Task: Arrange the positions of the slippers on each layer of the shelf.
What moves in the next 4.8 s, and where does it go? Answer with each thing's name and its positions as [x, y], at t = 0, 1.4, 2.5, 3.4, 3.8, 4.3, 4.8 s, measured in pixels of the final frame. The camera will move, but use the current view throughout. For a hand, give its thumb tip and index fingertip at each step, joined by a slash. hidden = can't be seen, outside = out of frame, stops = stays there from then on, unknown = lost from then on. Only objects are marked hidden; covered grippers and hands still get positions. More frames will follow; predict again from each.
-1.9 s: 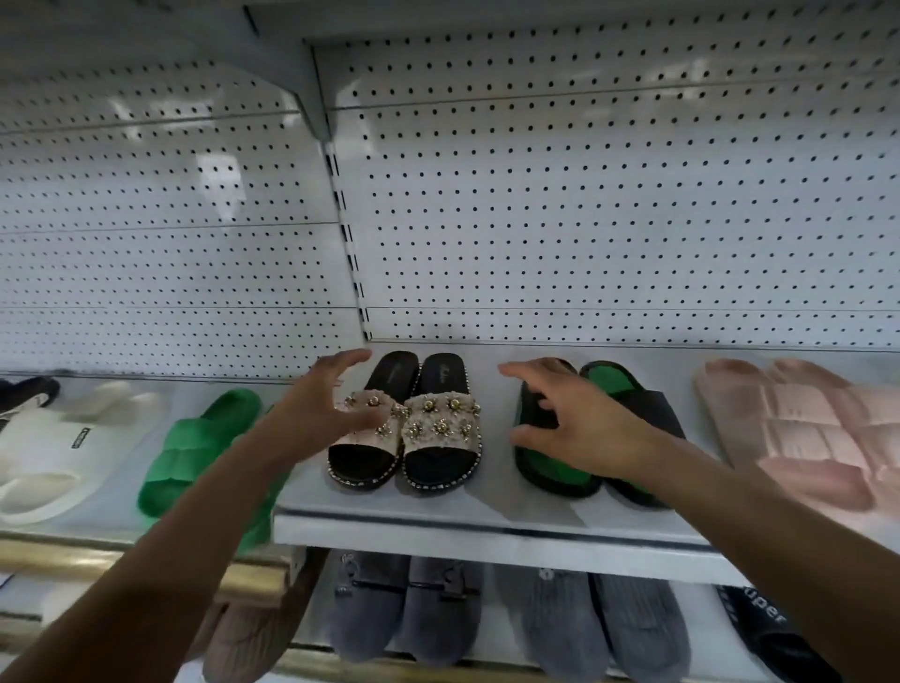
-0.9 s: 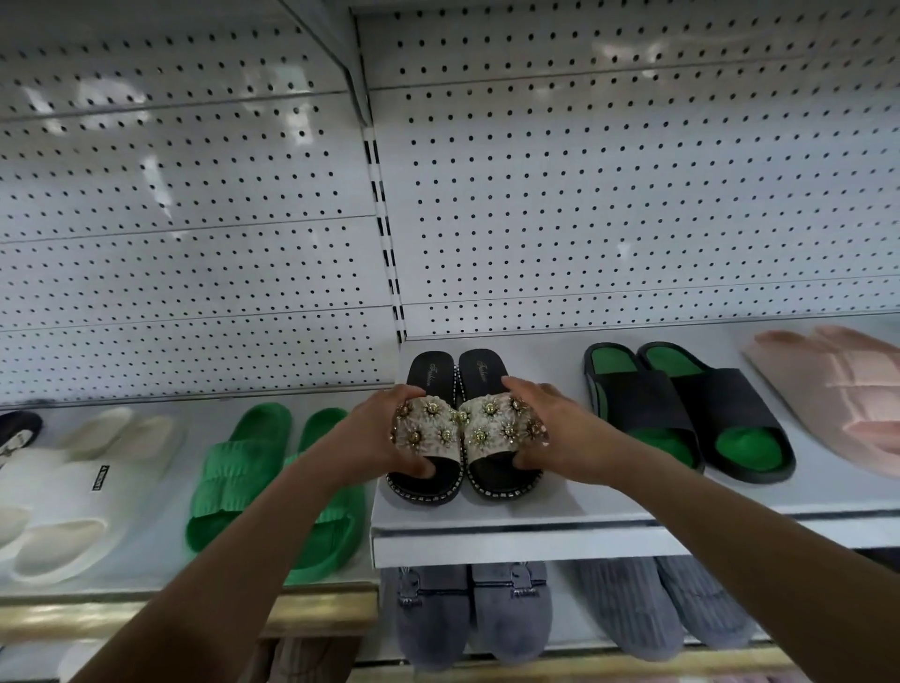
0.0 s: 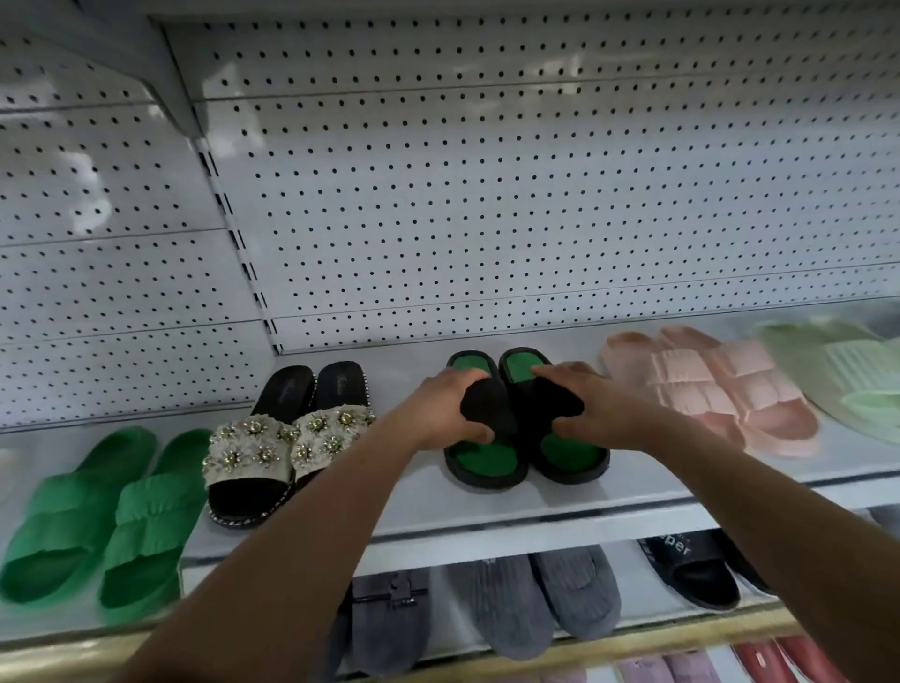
pink slide: [675, 387] [668, 405] [680, 396] stops
pink slide: [748, 387] [747, 393] [773, 388] stops
pale green slide: [841, 377] [841, 377] [868, 380] [869, 388] [883, 392] stops
pale green slide: [880, 352] [880, 352] outside outside outside outside hidden
left hand: [494, 436]/[491, 378] [711, 417]/[690, 343] outside/[867, 311] outside/[852, 341] outside/[894, 317] outside/[897, 342] [665, 460]/[641, 436]
right hand: [551, 426]/[535, 364] [738, 364]/[735, 331] outside outside outside outside [703, 424]/[679, 410]

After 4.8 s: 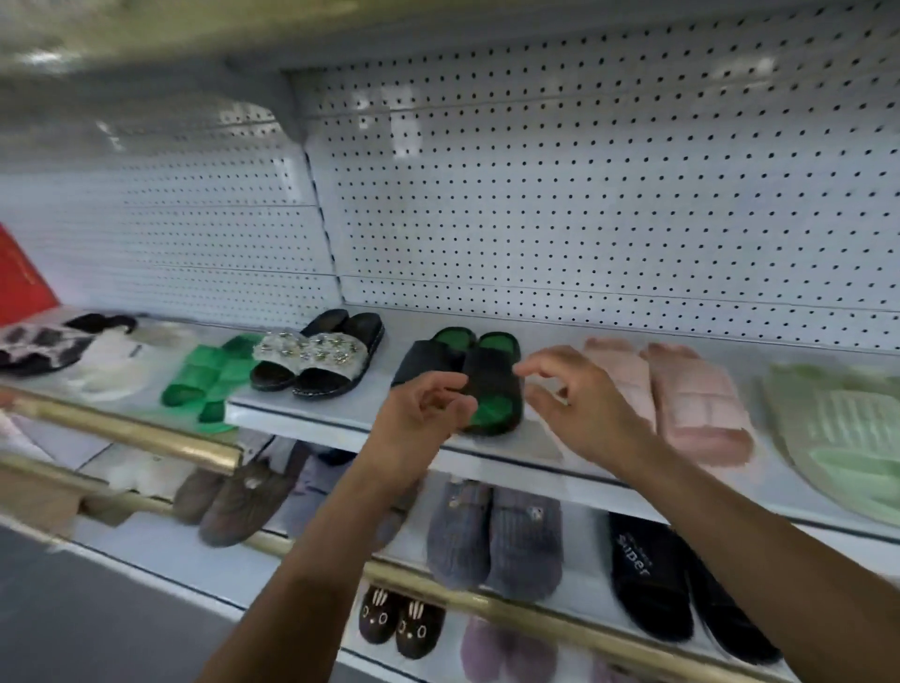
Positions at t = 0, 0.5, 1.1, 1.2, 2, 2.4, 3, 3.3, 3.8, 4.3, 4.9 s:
bright green slide: [201, 373] [201, 373] [201, 373] [201, 373] [206, 380] [213, 387] [219, 387] [211, 384] [219, 384] stops
bright green slide: [235, 383] [235, 383] [235, 383] [235, 383] [237, 390] [248, 395] [256, 395] [249, 392] [264, 388] stops
left hand: [473, 402]/[470, 384] [201, 427]/[204, 412] [147, 360]/[150, 350] [138, 354]/[143, 345] [160, 397]/[200, 344] [164, 400]/[204, 349] [166, 400]/[205, 346] [158, 395]/[188, 337] [107, 367]/[120, 348] [76, 355]/[98, 319] [76, 372]/[108, 334]
right hand: [529, 389]/[514, 374] [281, 382]/[286, 359] [162, 349]/[167, 335] [173, 346]/[179, 332] [205, 414]/[228, 352] [212, 413]/[233, 355] [222, 412]/[232, 351] [212, 401]/[218, 344] [162, 370]/[167, 348] [103, 372]/[132, 344] [115, 387]/[147, 347]

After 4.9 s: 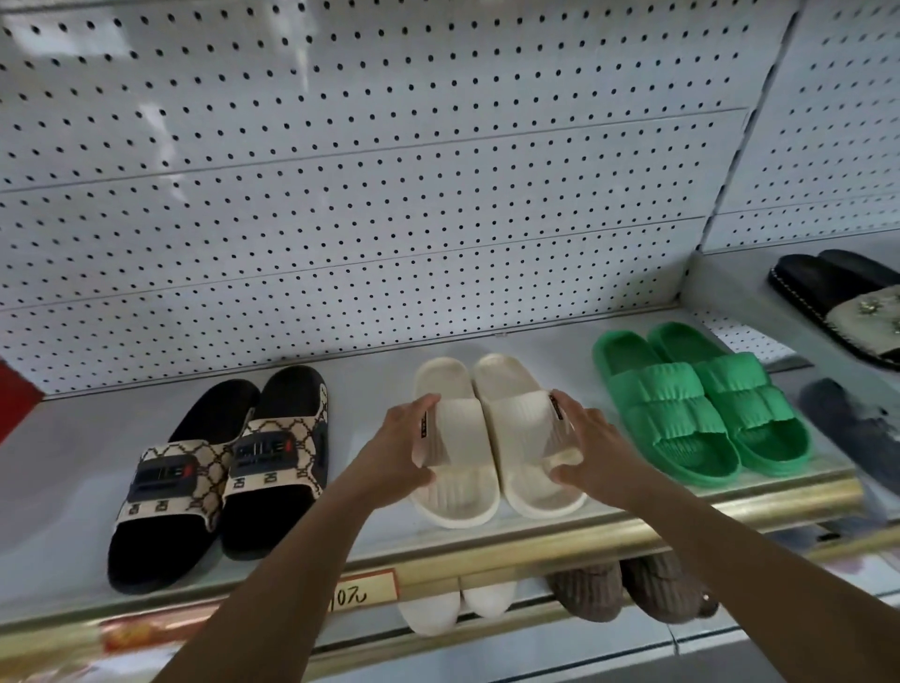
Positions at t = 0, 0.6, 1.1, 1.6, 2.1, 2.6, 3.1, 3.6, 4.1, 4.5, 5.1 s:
black slide with patterned beige strap: [174, 483] [174, 483] [174, 483] [182, 485] [203, 480] [235, 477] [235, 476] [224, 471] stops
black slide with patterned beige strap: [276, 459] [276, 459] [276, 459] [283, 459] [308, 461] [337, 460] [329, 459] [320, 446] stops
left hand: [433, 477]/[438, 393] [447, 488]/[445, 395] [404, 445]/[407, 390] [166, 547]/[180, 437] [168, 521]/[191, 430] [204, 519]/[224, 427] [211, 515]/[212, 421] [283, 545]/[298, 512] outside outside [452, 658]/[405, 585]
right hand: [550, 469]/[554, 388] [565, 475]/[566, 392] [556, 440]/[541, 376] [259, 515]/[268, 424] [311, 487]/[296, 415] [343, 488]/[322, 411] [330, 500]/[323, 421] [383, 572]/[375, 549] outside outside [496, 639]/[516, 567]

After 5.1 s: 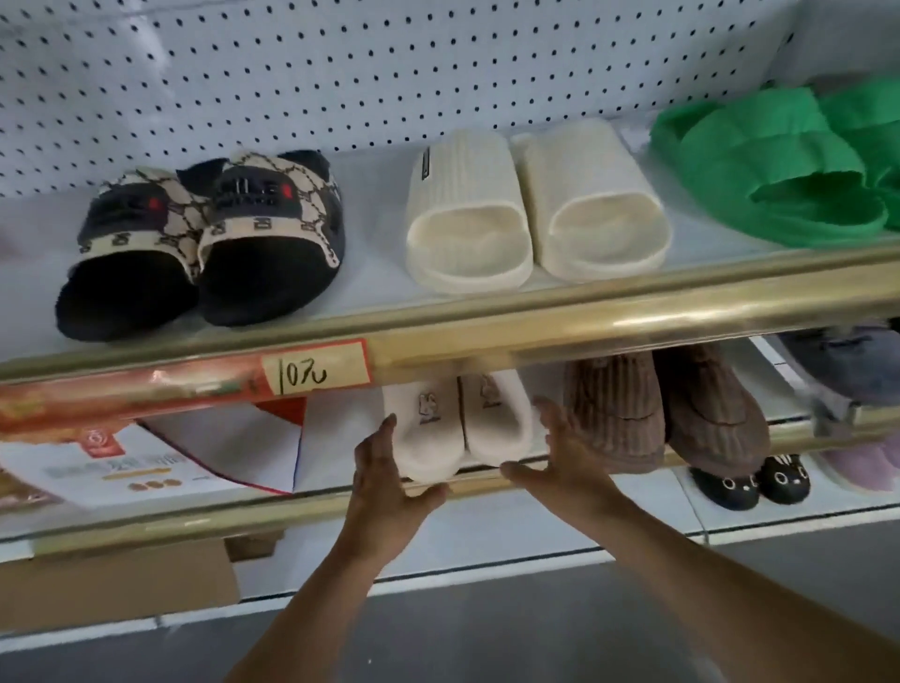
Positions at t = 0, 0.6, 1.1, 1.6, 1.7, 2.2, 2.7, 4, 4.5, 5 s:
cream bunny slipper: [425, 425] [420, 407] [414, 402] [406, 401] [402, 409] [402, 409] [402, 409] [402, 409] [402, 409] hidden
cream bunny slipper: [496, 414] [483, 392] [476, 392] [472, 395] stops
brown corduroy slipper: [615, 408] [615, 408] [615, 408] [615, 408] [615, 408] [613, 390] [620, 365] stops
brown corduroy slipper: [712, 408] [712, 408] [712, 408] [712, 408] [712, 408] [697, 388] [694, 362] stops
purple-gray plush slipper: outside outside outside outside outside outside outside outside outside [896, 302]
left hand: [447, 490]/[393, 416] [467, 459]/[402, 410] [453, 454]/[400, 406] [455, 448]/[395, 403] [463, 445]/[422, 404] [641, 468]/[584, 393] [676, 443]/[606, 359] [736, 417]/[691, 359] outside/[829, 323] outside/[839, 303]
right hand: [501, 465]/[528, 394] [461, 455]/[502, 380] [463, 454]/[493, 387] [471, 453]/[500, 387] [506, 444]/[509, 395] [675, 454]/[695, 399] [701, 432]/[731, 363] [810, 428]/[829, 375] outside outside

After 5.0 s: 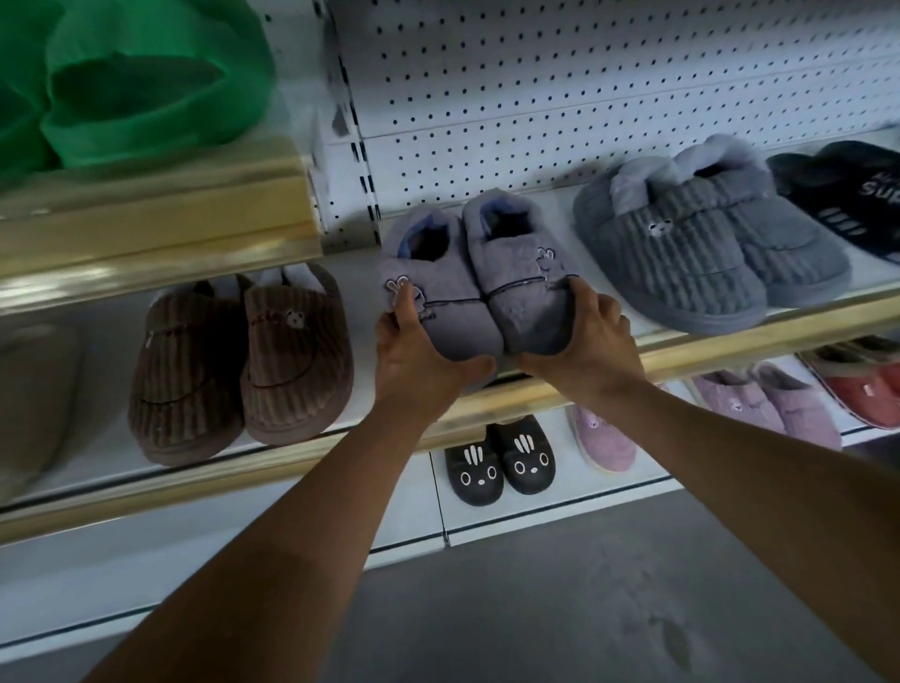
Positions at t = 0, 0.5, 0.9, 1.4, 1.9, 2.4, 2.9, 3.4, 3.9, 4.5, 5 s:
purple-gray plush slipper: [522, 272] [518, 276] [505, 283] [505, 283] [505, 283] [505, 283] [505, 283] [505, 283] hidden hidden hidden
gray ribbed fur-lined slipper: [665, 246] [665, 246] [665, 246] [679, 242] [684, 232] [689, 227] [683, 237] stops
gray ribbed fur-lined slipper: [766, 223] [766, 223] [766, 223] [756, 215] [752, 209] [749, 213] [725, 221] stops
black Super slide: [844, 204] [844, 204] [844, 204] [844, 204] [844, 204] [844, 204] [844, 204] [857, 215] [846, 204] [871, 196] [884, 194]
left hand: [491, 362]/[404, 276] [524, 351]/[461, 266] [671, 316]/[650, 238] [774, 305]/[705, 214] [764, 296]/[706, 215] [765, 292]/[702, 218] outside/[881, 154] outside outside/[888, 181] outside/[897, 179] outside/[890, 181]
right hand: [515, 360]/[568, 278] [541, 355]/[580, 273] [742, 301]/[742, 259] [786, 293]/[825, 207] [779, 280]/[817, 212] [788, 286]/[814, 216] outside outside outside outside outside

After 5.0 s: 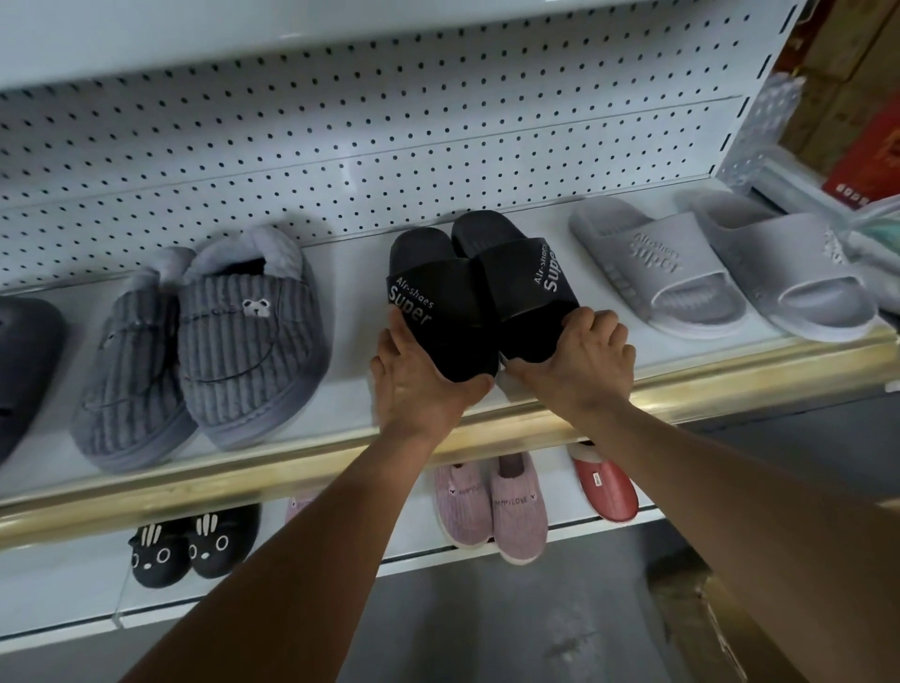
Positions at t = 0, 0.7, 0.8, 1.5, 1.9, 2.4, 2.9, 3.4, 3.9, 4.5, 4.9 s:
black Super slide: [439, 306] [439, 308] [439, 308] [439, 308] [439, 308] [439, 308] [439, 308] [439, 308] [442, 308] [454, 330] hidden
black Super slide: [517, 286] [523, 291] [523, 291] [523, 291] [523, 291] [523, 291] [523, 291] [523, 291] [525, 287] [519, 305] [519, 305]
light gray Super slide: [658, 268] [658, 268] [658, 268] [685, 267] [691, 270] [686, 270] [687, 266] [698, 268] [698, 268] [698, 268] hidden
light gray Super slide: [785, 265] [785, 265] [785, 265] [788, 247] [786, 250] [781, 248] [790, 248] [797, 245] [797, 245] hidden hidden
left hand: [492, 375]/[395, 303] [638, 330]/[633, 299] [690, 323]/[688, 293] [748, 339]/[740, 331] [768, 332]/[755, 328] [767, 328]/[752, 316] [781, 330]/[759, 307] [501, 377]/[471, 348] [466, 388]/[457, 366] [553, 503]/[563, 490] [625, 529]/[632, 514]
right hand: [505, 361]/[571, 325] [704, 333]/[700, 301] [761, 317]/[761, 281] [804, 322]/[851, 255] [801, 319]/[842, 245] [816, 332]/[835, 253] [822, 338]/[848, 270] [612, 361]/[602, 306] [556, 363]/[557, 323] [644, 519]/[630, 503] [725, 545]/[718, 528]

